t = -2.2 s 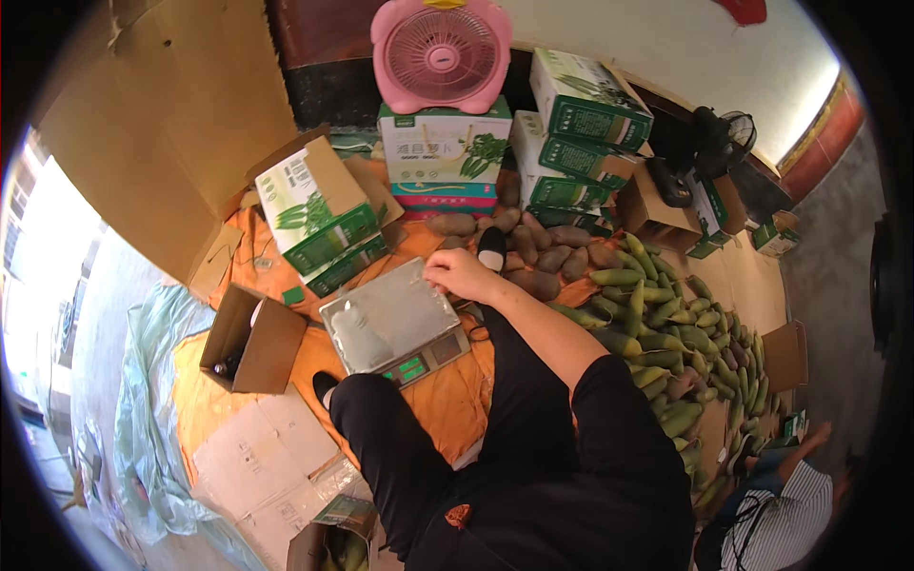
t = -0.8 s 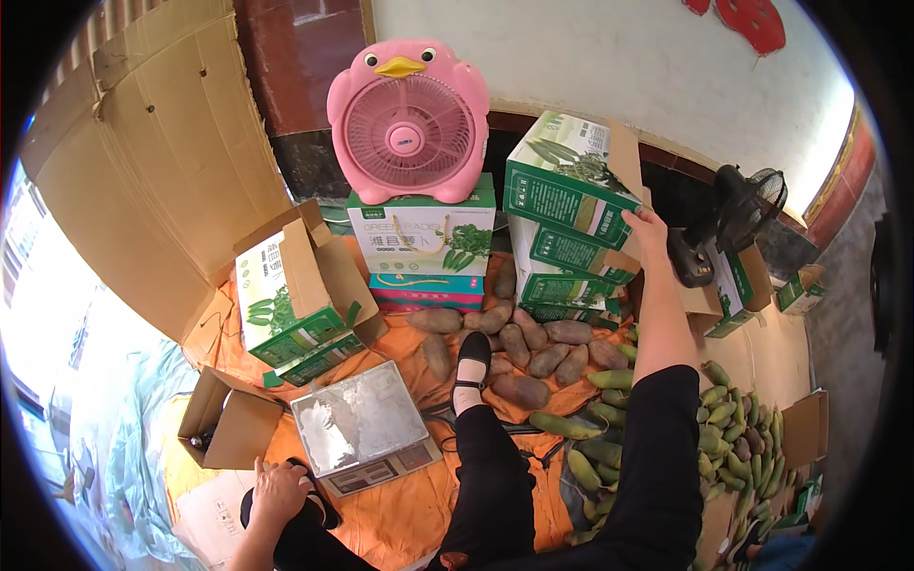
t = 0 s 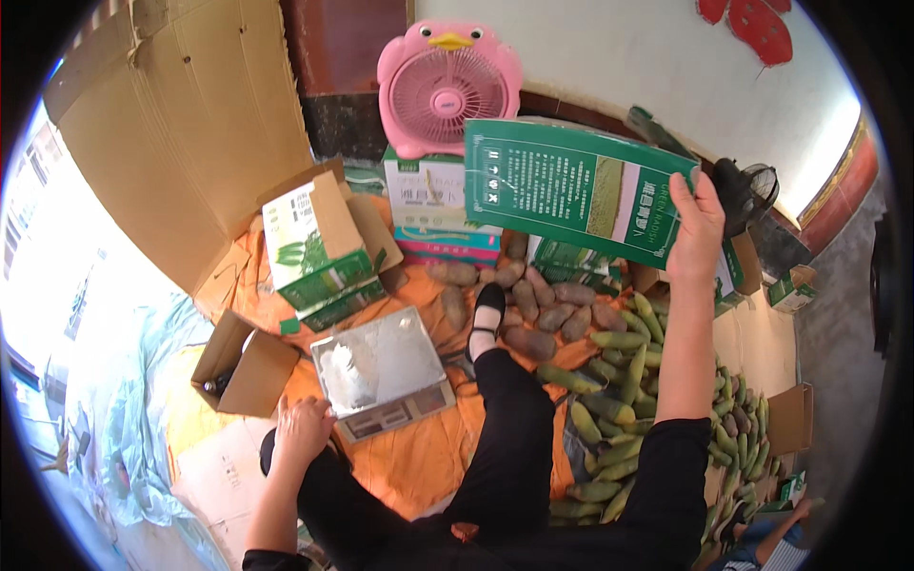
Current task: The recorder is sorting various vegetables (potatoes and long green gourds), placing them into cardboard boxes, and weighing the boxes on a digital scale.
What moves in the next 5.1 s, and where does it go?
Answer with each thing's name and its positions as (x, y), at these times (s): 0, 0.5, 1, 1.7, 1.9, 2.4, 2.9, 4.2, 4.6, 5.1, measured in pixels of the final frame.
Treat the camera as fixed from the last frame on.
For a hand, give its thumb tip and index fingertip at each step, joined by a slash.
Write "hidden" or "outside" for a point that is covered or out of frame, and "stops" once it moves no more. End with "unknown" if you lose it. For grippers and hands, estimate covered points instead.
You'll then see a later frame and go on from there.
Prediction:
green and white cardboard box with yellow handles: (578, 188) (362, 371) (345, 370) (362, 389) (336, 416) (324, 398) (336, 384) (366, 339) (363, 336) (358, 349)
long green gourd: hidden hidden hidden hidden hidden hidden hidden (593, 489) (593, 489) (621, 446)
left hand: (332, 421)/(328, 411) (359, 430)/(321, 381) (322, 410)/(300, 392) (334, 405)/(329, 402) (349, 439)/(348, 436) (380, 438)/(365, 406) (336, 389)/(333, 386) (325, 381)/(323, 368) (327, 386)/(324, 371) (339, 387)/(337, 378)
right hand: (678, 178)/(671, 164) (421, 304)/(425, 298) (348, 440)/(341, 424) (427, 385)/(404, 366) (390, 378)/(365, 366) (412, 337)/(398, 319) (429, 326)/(421, 310) (548, 499)/(547, 496) (585, 490)/(584, 488) (593, 461)/(608, 440)

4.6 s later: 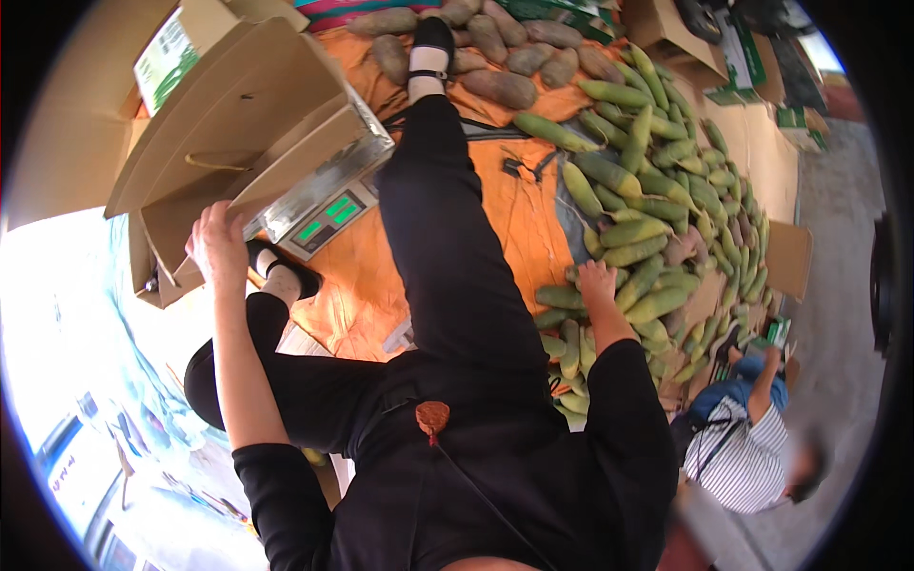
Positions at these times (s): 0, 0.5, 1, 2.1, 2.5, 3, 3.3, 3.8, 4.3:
green and white cardboard box with yellow handles: (243, 136) (242, 146) (246, 148) (249, 139) (257, 136) (260, 132) (255, 152) (254, 146) (246, 152)
long green gourd: (634, 251) (629, 228) (424, 7) hidden hidden hidden hidden hidden hidden
long green gourd: (657, 304) (657, 304) (657, 304) (657, 304) (657, 304) (657, 304) (658, 302) (552, 144) (254, 158)
left hand: (236, 218)/(228, 202) (247, 214)/(242, 204) (260, 211)/(254, 203) (251, 214)/(242, 202) (253, 210)/(244, 198) (261, 205)/(252, 193) (258, 211)/(250, 200) (269, 210)/(265, 204) (272, 217)/(267, 210)
right hand: (586, 277)/(584, 274) (595, 245)/(612, 219) (463, 10)/outside (558, 193)/(559, 195) (585, 319)/(589, 310) (637, 300)/(646, 311) (642, 285)/(636, 295) (589, 188)/(581, 156) (273, 151)/(298, 148)

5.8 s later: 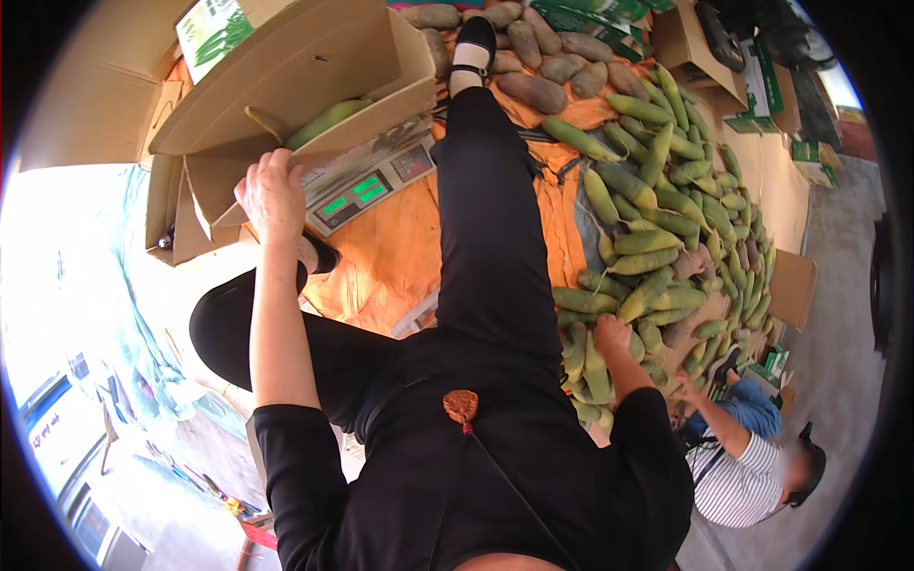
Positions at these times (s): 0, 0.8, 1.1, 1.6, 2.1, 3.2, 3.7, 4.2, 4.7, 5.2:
long green gourd: hidden (546, 31) (382, 39) (366, 103) stops
long green gourd: (644, 294) (644, 294) (644, 294) (644, 294) (644, 294) (643, 284) (641, 284) (634, 286) (615, 236) (405, 37)
left hand: (296, 169)/(289, 157) (303, 169)/(299, 162) (304, 170)/(300, 165) (301, 170)/(296, 162) (288, 196)/(267, 161) (218, 236)/(203, 203) (221, 238)/(207, 205) (230, 241)/(221, 217) (236, 247)/(235, 214) (239, 238)/(237, 210)
right hand: (599, 337)/(605, 324) (623, 75)/(646, 35) (416, 27)/outside (509, 103)/(512, 88) (603, 329)/(609, 316) (610, 303)/(633, 305) (617, 285)/(619, 288) (617, 284)/(618, 285) (599, 260)/(604, 251) (467, 69)/(450, 17)

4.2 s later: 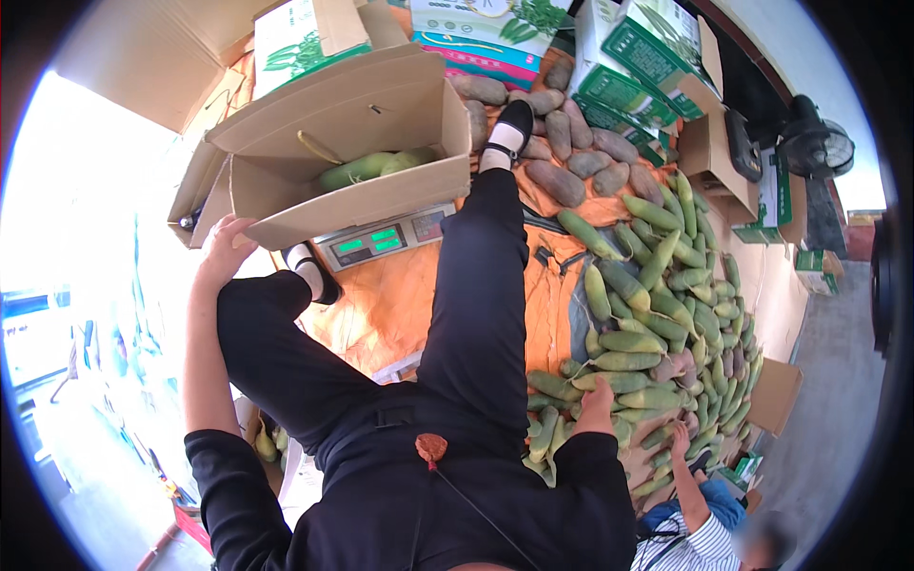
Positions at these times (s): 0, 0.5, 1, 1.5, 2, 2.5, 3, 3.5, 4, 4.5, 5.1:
long green gourd: (614, 381) (604, 331) (454, 110) (377, 157) stops
long green gourd: (626, 361) (626, 361) (626, 361) (626, 361) (626, 361) (626, 361) (622, 359) (636, 340) (507, 78) (331, 176) (331, 176)
left hand: (252, 246)/(250, 221) (256, 254)/(263, 224) (261, 247)/(266, 221) (258, 248)/(261, 223) (254, 238)/(259, 217) (246, 241)/(247, 221) (255, 247)/(257, 225) (262, 253)/(267, 229) (268, 246)/(271, 223) (266, 245)/(270, 224) (254, 237)/(255, 217)
right hand: (598, 377)/(599, 378) (584, 351)/(590, 344) (499, 159)/(497, 107) (446, 145)/(441, 120) (569, 373)/(571, 366) (575, 362)/(578, 365) (606, 360)/(605, 363) (693, 334)/(686, 333) (606, 38)/(584, 36) (419, 108)/(415, 104) (572, 359)/(570, 358)

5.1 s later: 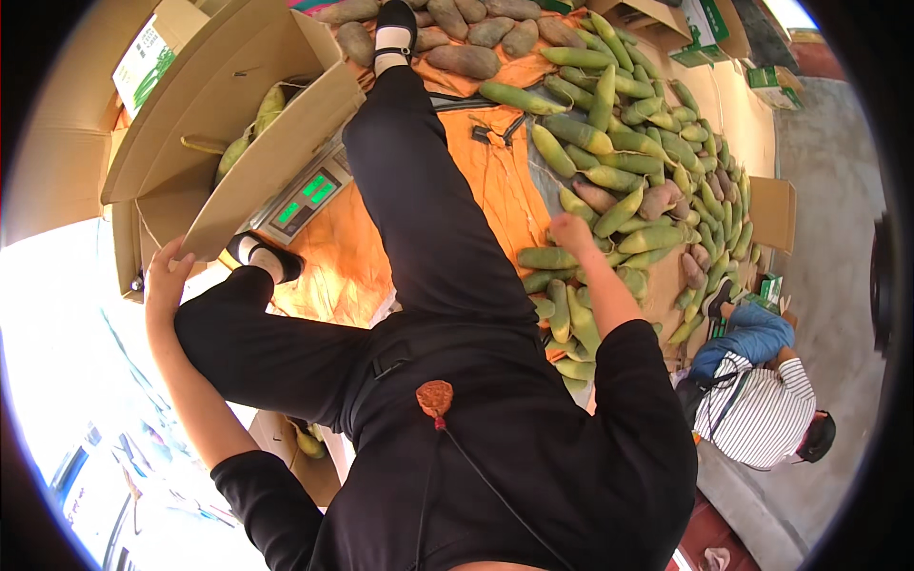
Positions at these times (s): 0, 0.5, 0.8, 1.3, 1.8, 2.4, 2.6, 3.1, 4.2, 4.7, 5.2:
long green gourd: hidden hidden hidden (504, 70) (235, 70) (309, 78) stops
long green gourd: hidden hidden hidden hidden hidden hidden hidden hidden (560, 227) (353, 0) hidden
right hand: (553, 224)/(551, 225) (524, 312)/(527, 297) (543, 305)/(539, 282) (520, 111)/(527, 66) (266, 78)/(237, 39) (507, 155)/(506, 145) (526, 225)/(526, 217) (551, 277)/(551, 266) (567, 229)/(573, 205) outside (300, 51)/(305, 28)

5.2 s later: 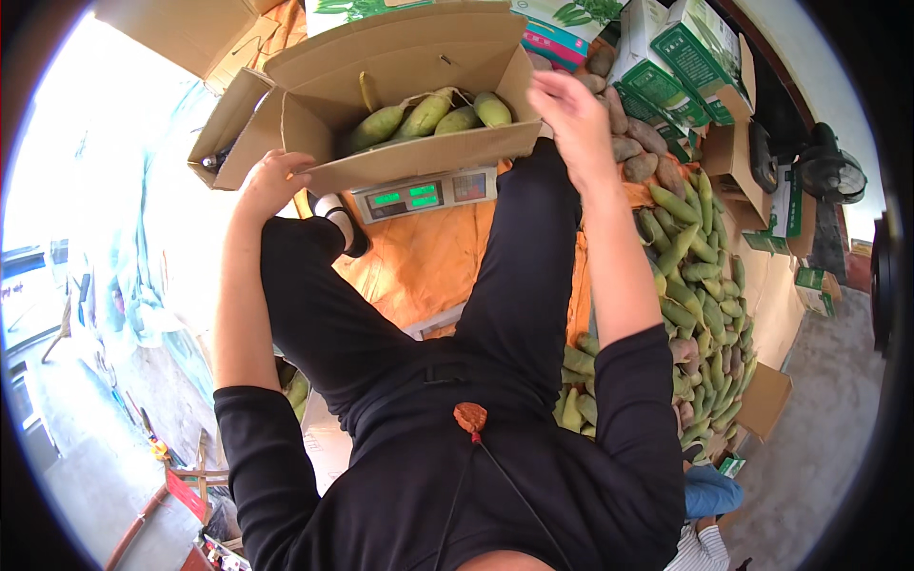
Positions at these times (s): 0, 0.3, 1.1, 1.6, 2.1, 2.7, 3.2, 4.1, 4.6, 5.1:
long green gourd: (663, 379) (663, 379) (663, 379) (663, 379) (659, 379) (666, 308) (488, 71) (397, 121) stops
left hand: (305, 180)/(309, 160) (304, 176)/(308, 156) (280, 171)/(285, 151) (293, 152)/(291, 142) (299, 158)/(291, 162) (306, 171)/(301, 168) (310, 166)/(305, 164) (298, 152)/(296, 136) (280, 140)/(266, 128) (302, 141)/(281, 147)
right hand: (530, 93)/(536, 75) (586, 281)/(584, 279) (570, 361)/(570, 356) (623, 396)/(626, 389) (622, 397)/(626, 394) (673, 331)/(690, 318) (547, 88)/(554, 62) (577, 266)/(577, 261) (607, 180)/(605, 174) (546, 91)/(565, 103)

